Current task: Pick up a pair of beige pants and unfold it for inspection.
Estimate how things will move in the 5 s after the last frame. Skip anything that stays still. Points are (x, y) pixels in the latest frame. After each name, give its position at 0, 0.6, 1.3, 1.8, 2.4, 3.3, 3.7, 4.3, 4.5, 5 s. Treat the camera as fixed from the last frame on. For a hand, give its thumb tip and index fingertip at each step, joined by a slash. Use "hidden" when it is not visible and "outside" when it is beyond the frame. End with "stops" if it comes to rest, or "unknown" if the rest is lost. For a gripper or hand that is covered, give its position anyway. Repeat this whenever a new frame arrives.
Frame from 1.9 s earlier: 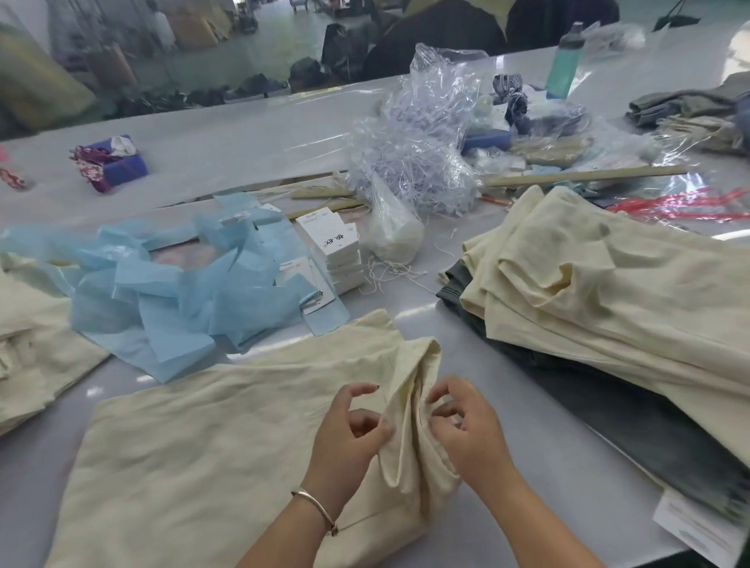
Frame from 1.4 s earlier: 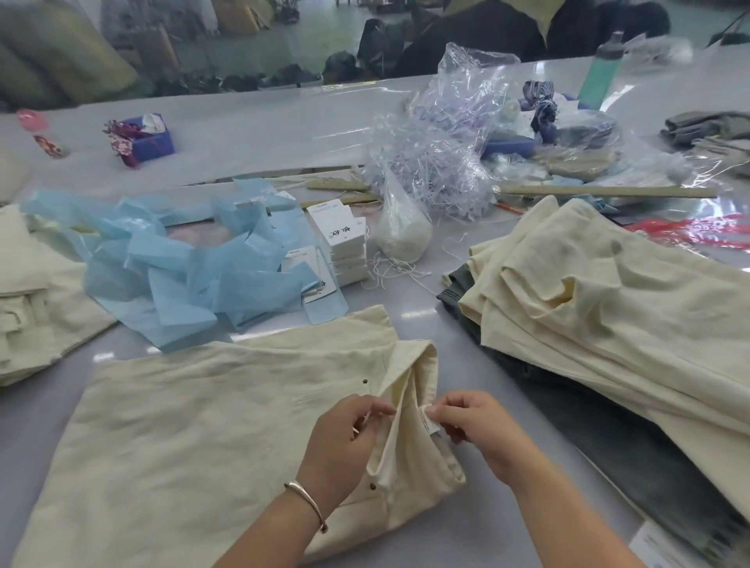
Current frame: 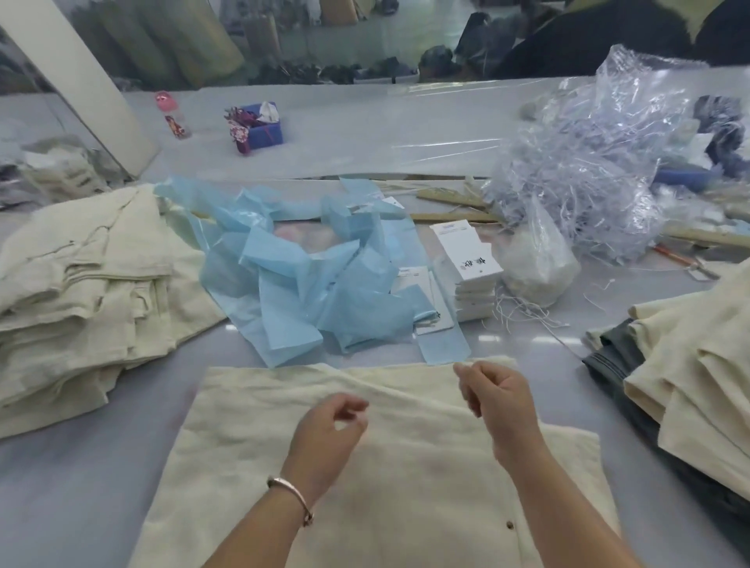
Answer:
light blue sticker backing strip: (316, 281) (319, 277) (318, 281) (325, 284) (323, 286) (321, 287) (316, 285) (294, 281) stops
small white size sticker: hidden hidden hidden (303, 263) (312, 273) (307, 283) (300, 285) (370, 311) (382, 332) (403, 331)
left hand: (362, 419)/(370, 407) (336, 326)/(336, 314) (314, 292)/(313, 287) (297, 274)/(309, 269) (307, 268)/(317, 265) (304, 262)/(304, 268) (300, 264)/(303, 272) (262, 275)/(247, 263) (350, 302)/(352, 305) (390, 337)/(387, 337)
right hand: (455, 366)/(471, 395) (377, 290)/(393, 288) (355, 273)/(355, 260) (358, 292)/(385, 268) (334, 254)/(321, 235) (310, 277)/(313, 267) (308, 274)/(304, 273) (389, 311)/(385, 303) (401, 324)/(398, 321) (434, 314)/(434, 294)

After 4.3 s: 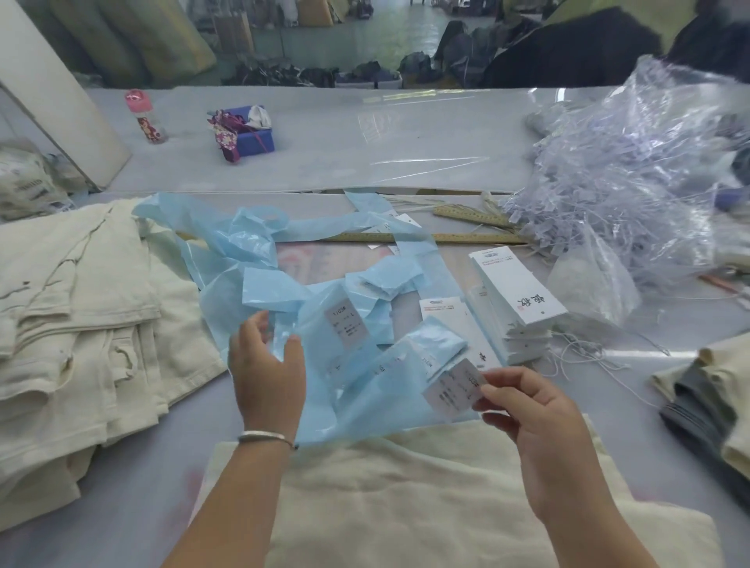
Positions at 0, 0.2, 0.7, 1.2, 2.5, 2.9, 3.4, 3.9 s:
small white size sticker: (454, 390) (476, 422) (489, 410) (402, 346) (349, 329) (457, 426) outside (573, 523)
white printed hang tag: (459, 330) (459, 330) (459, 330) (449, 315) (448, 394) outside outside outside
left hand: (291, 332)/(270, 314) (445, 392)/(434, 386) (469, 416)/(472, 421) (410, 392)/(400, 355) (383, 367)/(359, 335) outside/(496, 447) outside/(723, 561) outside/(587, 538)
right hand: (479, 390)/(478, 383) (501, 410)/(498, 407) (513, 378)/(515, 354) (429, 314)/(457, 301) (477, 393)/(477, 386) outside/(605, 531) outside outside

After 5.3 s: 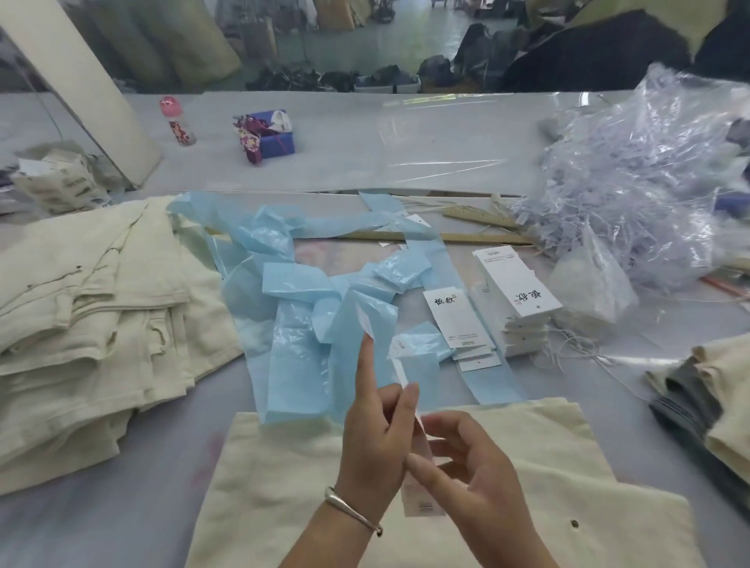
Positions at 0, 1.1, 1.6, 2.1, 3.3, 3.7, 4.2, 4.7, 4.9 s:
small white size sticker: (364, 321) (606, 500) (611, 502) (650, 505) (600, 500) (532, 464) (522, 451) (511, 453) (514, 467)
white printed hang tag: (412, 439) (611, 520) (620, 504) (654, 506) (601, 509) (532, 464) (523, 447) (510, 451) (515, 464)
thin white tag string: hidden hidden hidden hidden hidden hidden (564, 356) (601, 388) (632, 395)
left hand: (418, 383)/(375, 326) (631, 541)/(590, 518) (629, 536)/(599, 528) outside/(602, 444) (616, 503)/(596, 494) (524, 423)/(517, 457) (510, 410)/(519, 438) (515, 446)/(498, 429) (510, 454)/(498, 422)
right hand: (406, 464)/(417, 427) (589, 563)/(613, 452) (600, 554)/(649, 465) (627, 561)/(686, 472) (601, 453)/(610, 445) (615, 403)/(614, 402) (562, 361)/(566, 371) (607, 402)/(587, 381) (655, 383)/(653, 380)

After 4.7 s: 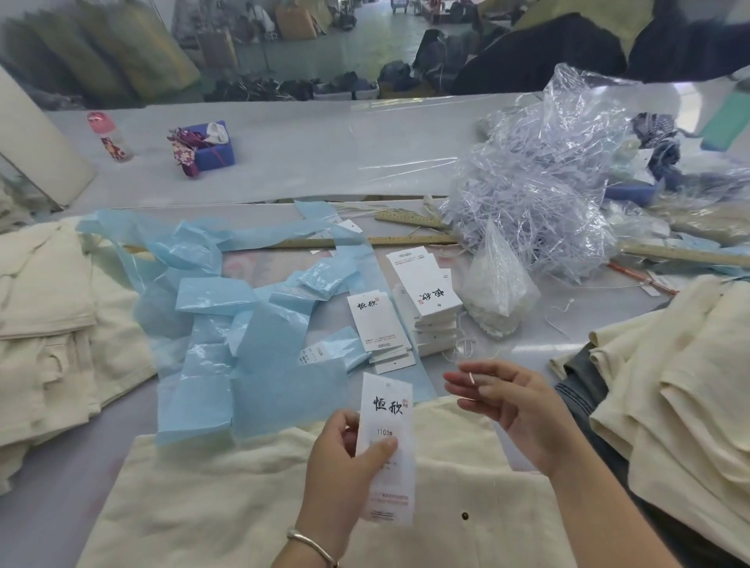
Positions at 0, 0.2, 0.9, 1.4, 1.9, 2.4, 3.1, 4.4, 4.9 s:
small white size sticker: (387, 451) (378, 464) outside outside hidden hidden hidden hidden hidden
white printed hang tag: (387, 449) (380, 459) outside outside outside outside outside outside outside
thin white tag string: (472, 378) (479, 384) (354, 500) (439, 515) outside outside outside outside outside
left hand: (391, 443)/(376, 428) (376, 452)/(365, 422) (345, 556)/(346, 510) outside/(448, 539) outside outside (667, 557)/(656, 565) outside outside
right hand: (477, 391)/(460, 373) (498, 371)/(497, 367) (356, 508)/(354, 544) (433, 519)/(444, 553) (472, 563)/outside outside outside outside outside

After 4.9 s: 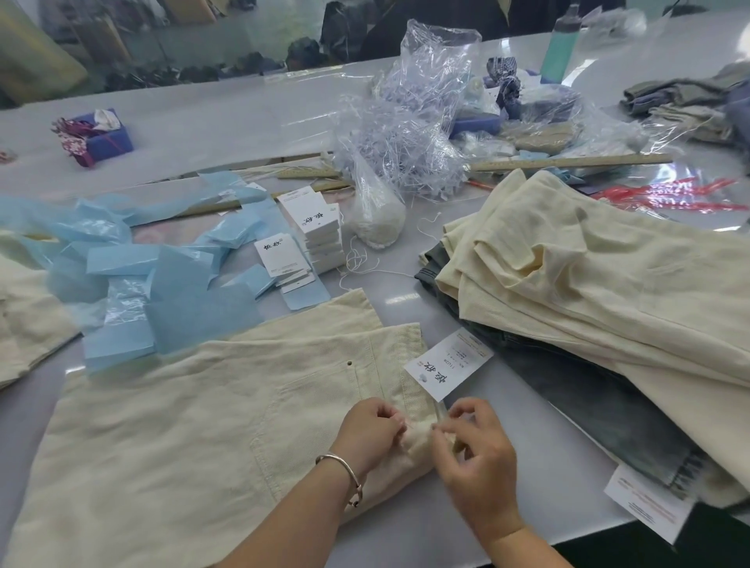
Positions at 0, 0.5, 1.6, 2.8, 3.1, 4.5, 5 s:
beige pants: (234, 439) (234, 439) (234, 439) (269, 436) (269, 462) (668, 270) (682, 288)
white printed hang tag: (449, 364) (449, 364) (446, 412) (467, 395) (455, 408) hidden hidden
thin white tag string: (434, 413) (417, 393) (425, 395) hidden hidden hidden hidden
left hand: (398, 418)/(402, 424) (404, 400)/(404, 398) (423, 394)/(426, 376) (104, 485)/(9, 494) (107, 517)/(94, 506) (541, 147)/(518, 113) (534, 266)/(532, 251)
right hand: (435, 428)/(432, 434) (423, 390)/(426, 389) (429, 398)/(430, 381) (261, 395)/(284, 315) (255, 403)/(277, 361) outside (645, 275)/(646, 281)

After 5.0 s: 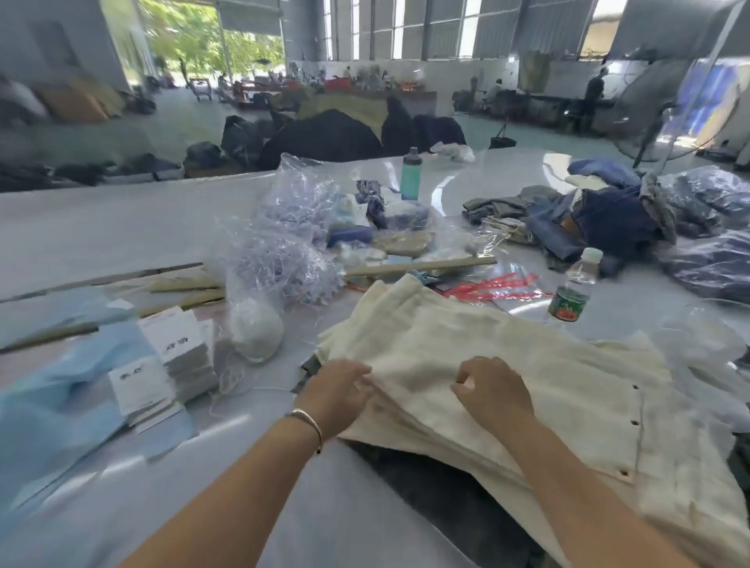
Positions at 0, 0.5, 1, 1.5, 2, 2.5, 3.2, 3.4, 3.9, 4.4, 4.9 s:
beige pants: (492, 375) (349, 353) stops
left hand: (370, 381)/(370, 364) outside outside outside outside unknown
right hand: (454, 376)/(457, 381) (29, 528)/(38, 525) outside outside outside outside unknown

